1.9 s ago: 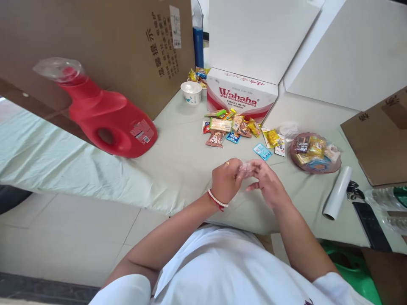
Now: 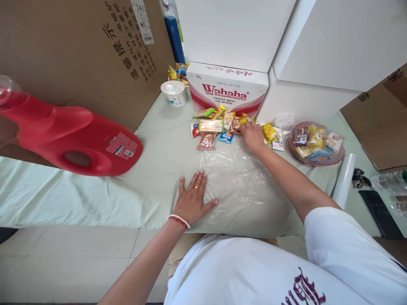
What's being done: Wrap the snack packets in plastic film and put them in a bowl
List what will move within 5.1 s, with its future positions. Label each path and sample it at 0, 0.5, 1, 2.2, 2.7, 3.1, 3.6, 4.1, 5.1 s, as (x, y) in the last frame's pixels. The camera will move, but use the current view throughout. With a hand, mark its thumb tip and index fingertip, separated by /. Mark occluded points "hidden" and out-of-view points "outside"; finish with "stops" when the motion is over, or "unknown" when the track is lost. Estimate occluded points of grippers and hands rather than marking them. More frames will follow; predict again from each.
clear plastic film sheet: (238, 186) (238, 186) (238, 186) (241, 188) (233, 182) (233, 177) (235, 174) (237, 173) (230, 177)
brown snack packet: (238, 125) (237, 123) (242, 168) (234, 179) (234, 179) (234, 179) (234, 179) (235, 176) hidden
left hand: (216, 199)/(208, 175) (217, 205)/(208, 181) (217, 205)/(208, 180) (207, 201)/(222, 197) (197, 197)/(213, 183) (215, 193)/(218, 195) (205, 177)/(204, 168) (215, 179)/(230, 172) (213, 183)/(210, 183)
right hand: (243, 130)/(239, 126) (237, 130)/(234, 124) (242, 157)/(242, 160) (261, 219)/(254, 209) (257, 176)/(256, 177) (251, 168)/(252, 168) (251, 160)/(250, 158) (232, 155)/(232, 155) unknown

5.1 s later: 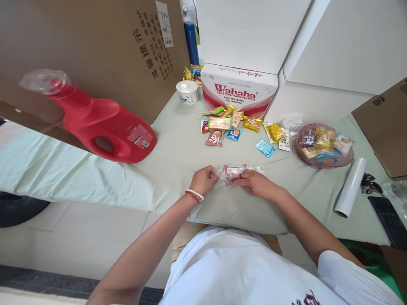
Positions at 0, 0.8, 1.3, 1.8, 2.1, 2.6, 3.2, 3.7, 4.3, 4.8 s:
clear plastic film sheet: (235, 173) (246, 170) (226, 171) (233, 167) (262, 163) (339, 149) stops
brown snack packet: hidden (238, 170) (226, 171) (233, 167) (262, 163) (339, 150) stops
clear plastic film sheet: (292, 123) (292, 123) (292, 123) (292, 123) (292, 123) (292, 123) (292, 123) (287, 121) (257, 155) (238, 186)
left hand: (218, 176)/(216, 176) (239, 179)/(243, 171) (219, 176)/(223, 172) (229, 171)/(230, 166) (223, 174)/(222, 169) (196, 190)/(196, 188) (180, 192)/(182, 188) (182, 192)/(184, 189) (203, 193)/(207, 193) (244, 187)/(240, 195)

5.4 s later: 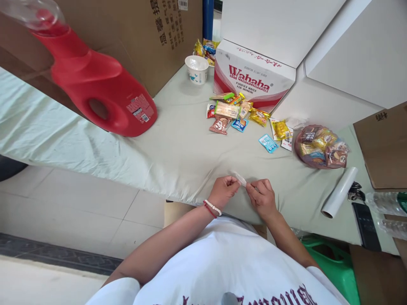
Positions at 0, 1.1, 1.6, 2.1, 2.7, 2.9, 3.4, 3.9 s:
clear plastic film sheet: (239, 178) (243, 177) (240, 178) (244, 176) (248, 175) (255, 180) (254, 182) (257, 178)
left hand: (242, 181)/(238, 188) (234, 184)/(228, 190) (238, 189)/(231, 193) (209, 176)/(202, 180) (243, 176)/(239, 180) (253, 165)/(247, 172) (257, 174)/(253, 177) (255, 181)/(254, 184)
right hand: (249, 188)/(242, 184) (265, 173)/(266, 173) (250, 177)/(249, 180) (286, 176)/(285, 176) (275, 182)/(273, 182) (267, 200)/(262, 198) (264, 213)/(258, 207) (257, 182)/(256, 183)

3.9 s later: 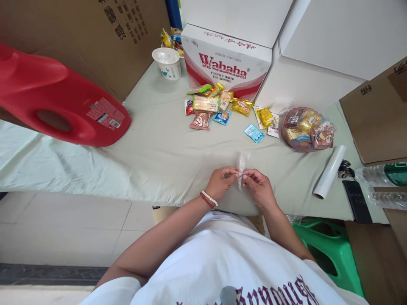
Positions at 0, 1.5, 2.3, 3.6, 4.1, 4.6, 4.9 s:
clear plastic film sheet: (241, 171) (236, 169) (233, 174) (229, 186) (229, 188) stops
left hand: (241, 175)/(240, 177) (237, 178)/(238, 180) (238, 176)/(235, 180) (216, 177)/(209, 180) (221, 188)/(216, 187) (224, 181)/(222, 183) (220, 172)/(218, 177)
right hand: (243, 176)/(242, 176) (236, 182)/(238, 181) (239, 181)/(241, 181) (247, 172)/(248, 177) (235, 177)/(236, 178) (235, 179)/(234, 179) (239, 173)/(239, 174)

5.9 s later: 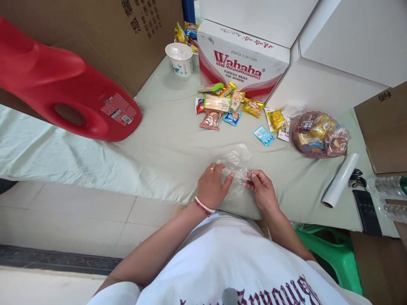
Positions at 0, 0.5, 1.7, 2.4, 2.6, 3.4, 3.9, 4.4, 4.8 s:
clear plastic film sheet: (235, 171) (240, 169) (236, 159) (241, 160) (241, 166) (245, 169) (239, 168) stops
yellow snack packet: (253, 108) (253, 108) (253, 108) (253, 108) (253, 108) (253, 108) (253, 108) (247, 104) (267, 116)
left hand: (229, 174)/(225, 169) (229, 186)/(229, 178) (206, 140)/(204, 148) (218, 148)/(214, 155) (223, 148)/(217, 158) (219, 171)/(221, 154) (221, 180)/(223, 160) (221, 178)/(223, 159) (222, 182)/(223, 157)
right hand: (252, 172)/(250, 177) (260, 164)/(258, 167) (270, 157)/(266, 158) (272, 151)/(269, 150) (274, 150)/(271, 148) (285, 152)/(283, 148) (268, 159)/(263, 158) (243, 109)/(243, 94) (263, 122)/(266, 109)

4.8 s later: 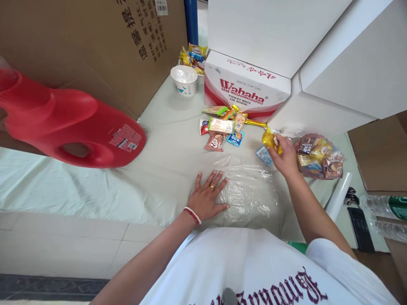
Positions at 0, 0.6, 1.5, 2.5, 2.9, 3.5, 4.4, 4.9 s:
clear plastic film sheet: (245, 191) (245, 191) (245, 191) (243, 185) (240, 179) (243, 182) (236, 185) (241, 185)
yellow snack packet: (271, 141) (245, 194) (242, 196) (243, 188) (243, 188) (245, 187) (238, 185) (239, 184)
left hand: (228, 205)/(228, 180) (216, 203)/(228, 189) (224, 200)/(227, 185) (220, 198)/(222, 199) (201, 172)/(200, 168) (244, 195)/(251, 186) (212, 179)/(212, 173) (235, 178)/(234, 184)
right hand: (267, 148)/(270, 135) (250, 200)/(245, 186) (246, 199)/(241, 184) (268, 208)/(263, 207) (263, 175)/(260, 177) (251, 163)/(251, 153) (247, 196)/(236, 185) (245, 196)/(235, 190)

